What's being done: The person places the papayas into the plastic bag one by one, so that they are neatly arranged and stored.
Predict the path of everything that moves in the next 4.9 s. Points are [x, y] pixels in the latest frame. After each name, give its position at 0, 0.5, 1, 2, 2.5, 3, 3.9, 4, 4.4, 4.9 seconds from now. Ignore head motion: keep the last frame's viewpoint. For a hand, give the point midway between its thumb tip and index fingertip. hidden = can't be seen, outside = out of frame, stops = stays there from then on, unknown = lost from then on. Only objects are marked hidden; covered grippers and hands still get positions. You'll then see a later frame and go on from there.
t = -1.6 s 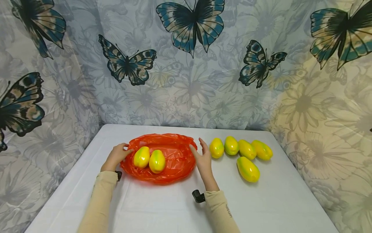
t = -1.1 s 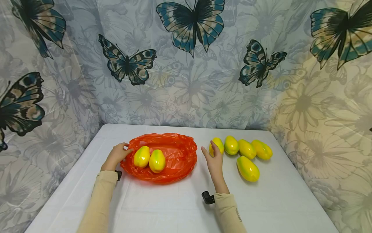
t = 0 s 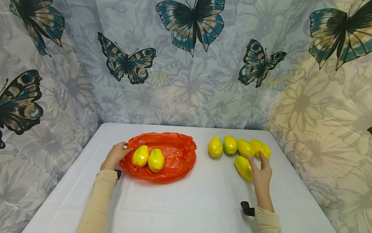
yellow papaya: [245, 168] [244, 169] [245, 169] [236, 169] [231, 165] [219, 153] [187, 147] [184, 147] [174, 150] [171, 155]
right hand: [260, 154] [265, 161] [257, 162] [242, 161] [238, 157] [227, 146] [193, 140] [190, 140] [179, 143] [175, 147]

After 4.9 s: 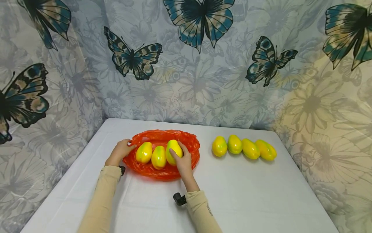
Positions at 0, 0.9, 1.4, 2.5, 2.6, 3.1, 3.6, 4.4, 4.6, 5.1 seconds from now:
right hand: [179, 145] [180, 150] [180, 148] [201, 136] [204, 135] [219, 131] [227, 133] [225, 139] [223, 140] [223, 142]

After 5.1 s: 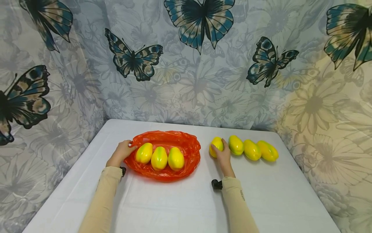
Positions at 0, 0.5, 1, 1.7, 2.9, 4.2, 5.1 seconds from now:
yellow papaya: [216, 147] [218, 148] [212, 141] [190, 143] [189, 152] [190, 157] [190, 157]
right hand: [224, 143] [224, 143] [218, 137] [196, 138] [195, 147] [193, 150] [221, 136]

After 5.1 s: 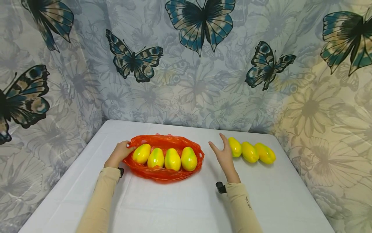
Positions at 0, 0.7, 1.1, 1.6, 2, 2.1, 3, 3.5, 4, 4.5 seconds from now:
yellow-green papaya: [235, 147] [235, 147] [232, 146] [231, 146] [230, 146] [228, 146] [224, 146] [220, 145] [210, 139] [201, 137]
right hand: [220, 138] [235, 135] [237, 137] [236, 138] [235, 139] [234, 141] [231, 143] [227, 142] [216, 136] [206, 135]

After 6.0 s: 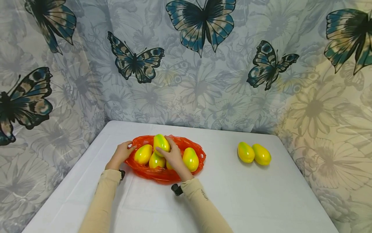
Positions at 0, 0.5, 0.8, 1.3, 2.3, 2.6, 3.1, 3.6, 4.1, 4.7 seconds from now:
yellow-green papaya: [162, 145] [158, 143] stops
right hand: [165, 141] [162, 138] [161, 137] [159, 136] [160, 136] [161, 133] [165, 130] [176, 129] [187, 129] [199, 130]

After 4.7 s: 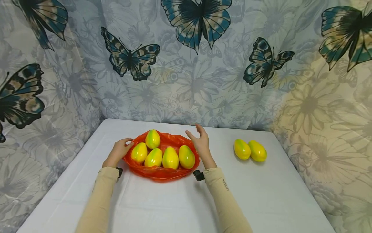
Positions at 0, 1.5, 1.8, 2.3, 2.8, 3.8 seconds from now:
yellow papaya: [242, 150] [242, 150] [242, 150] [240, 148] [238, 148] [229, 146]
right hand: [196, 128] [238, 135] [245, 138] [248, 141] [245, 143] [237, 145]

